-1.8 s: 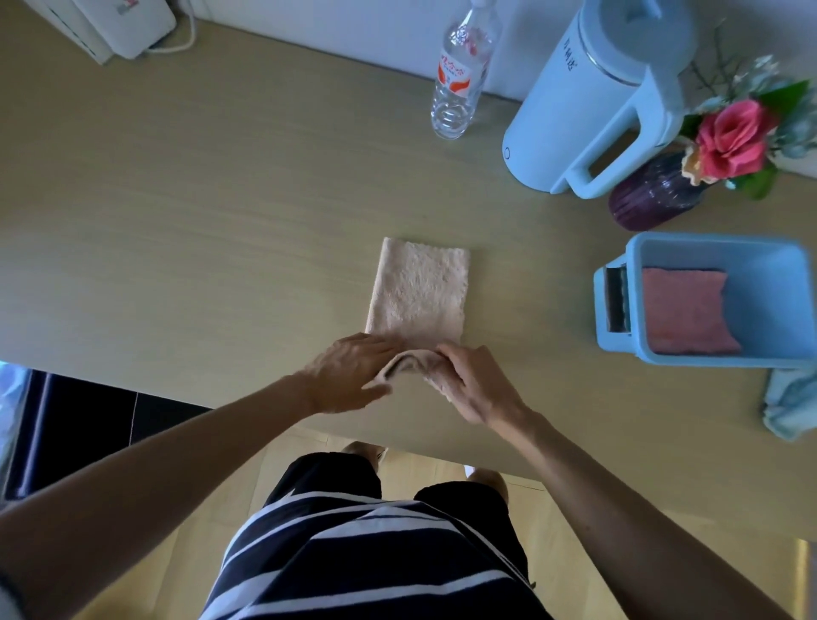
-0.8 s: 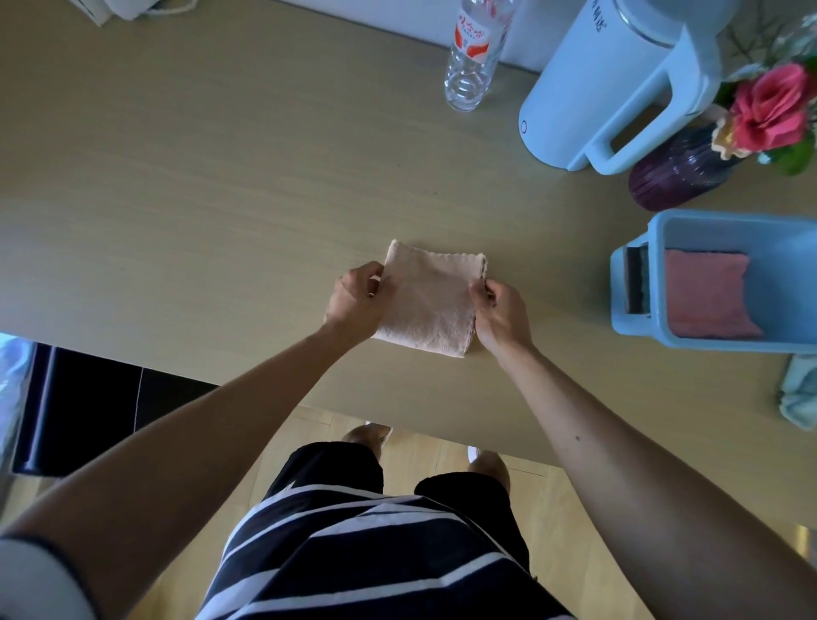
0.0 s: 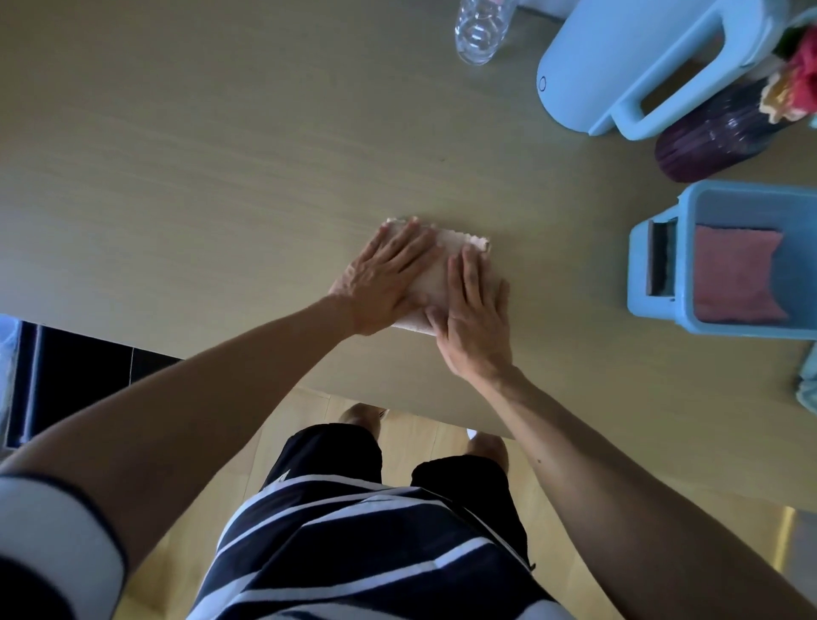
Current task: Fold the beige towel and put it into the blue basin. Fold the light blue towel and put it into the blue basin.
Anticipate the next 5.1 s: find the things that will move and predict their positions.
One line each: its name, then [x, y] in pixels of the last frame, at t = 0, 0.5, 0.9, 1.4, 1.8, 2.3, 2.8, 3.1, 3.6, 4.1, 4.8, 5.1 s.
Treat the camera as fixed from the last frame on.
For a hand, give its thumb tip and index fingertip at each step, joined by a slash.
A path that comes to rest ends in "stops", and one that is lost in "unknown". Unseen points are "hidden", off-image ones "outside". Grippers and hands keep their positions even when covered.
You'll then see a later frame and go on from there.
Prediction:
beige towel: [434, 275] [439, 281] [494, 263] [799, 236] outside [742, 265] [727, 269] [707, 271] [784, 277] [747, 275] stops
light blue towel: [808, 380] [808, 380] [808, 380] [808, 380] [808, 380] [808, 380] [808, 380] [808, 380] [808, 380] outside outside outside
left hand: [426, 298]/[432, 248] [433, 283]/[439, 231] [497, 277]/[480, 264] outside outside [755, 303]/[756, 238] [729, 307]/[727, 249] [727, 310]/[719, 260] outside/[809, 254] outside outside unknown
right hand: [431, 303]/[461, 257] [441, 314]/[483, 263] [542, 309]/[617, 248] outside outside outside/[812, 243] outside [786, 280]/[761, 260] outside [782, 402]/outside outside unknown

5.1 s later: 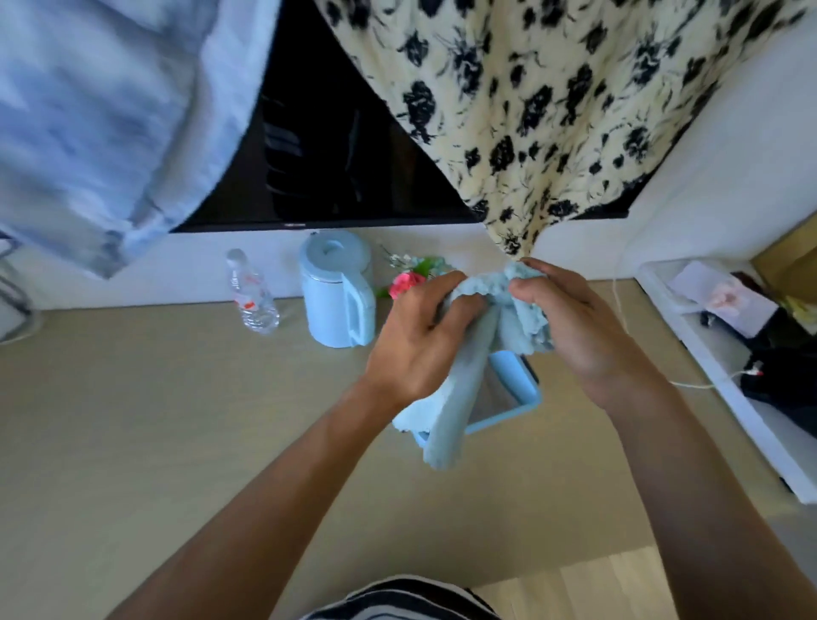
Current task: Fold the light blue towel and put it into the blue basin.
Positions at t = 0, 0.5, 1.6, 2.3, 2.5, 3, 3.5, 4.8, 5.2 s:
light blue towel: [475, 345] [315, 349] [214, 371] [234, 519] [235, 510] [243, 505] [248, 502] [235, 492] [248, 481]
left hand: [475, 290]/[459, 315] [268, 296]/[254, 335] [30, 382]/[39, 371] [132, 542]/[138, 537] [135, 506]/[140, 500] [139, 498]/[130, 473] [229, 530]/[208, 478] [188, 508]/[178, 535] [191, 501]/[187, 485]
right hand: [512, 284]/[505, 296] [308, 320]/[277, 307] [279, 344]/[270, 336] [297, 492]/[300, 497] [289, 459]/[289, 462] [305, 438]/[312, 420] [275, 523]/[277, 468] [229, 519]/[234, 504] [259, 455]/[273, 464]

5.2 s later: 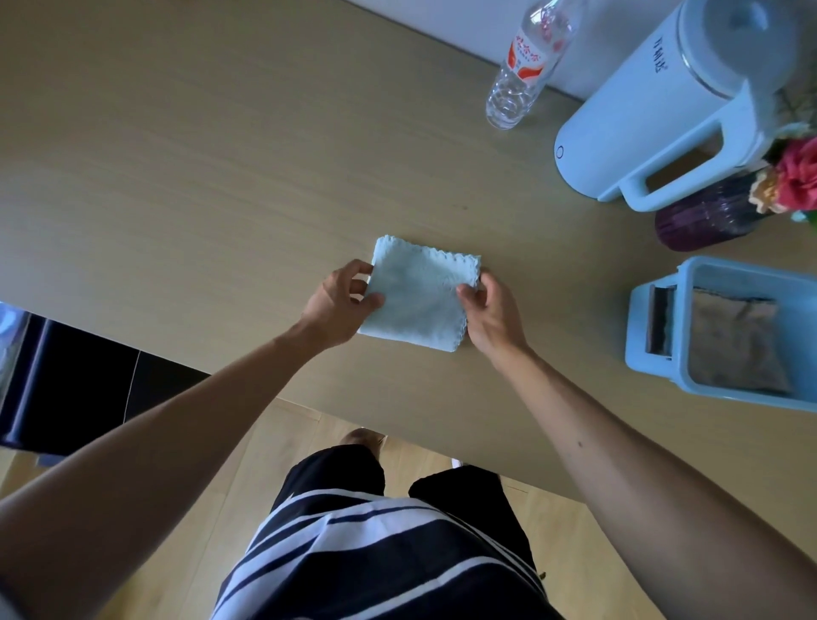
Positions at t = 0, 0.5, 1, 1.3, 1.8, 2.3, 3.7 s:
light blue towel: [419, 294] [419, 289] [419, 291] [430, 295] [471, 298] outside [749, 337]
left hand: [381, 295]/[376, 275] [375, 281]/[369, 242] [412, 309]/[404, 256] [421, 305]/[414, 239] [466, 305]/[454, 292] outside [725, 369]/[722, 311]
right hand: [462, 284]/[470, 301] [466, 272]/[484, 267] [417, 315]/[438, 272] [442, 336]/[474, 297] [534, 335]/[589, 283] outside [807, 356]/[798, 328]

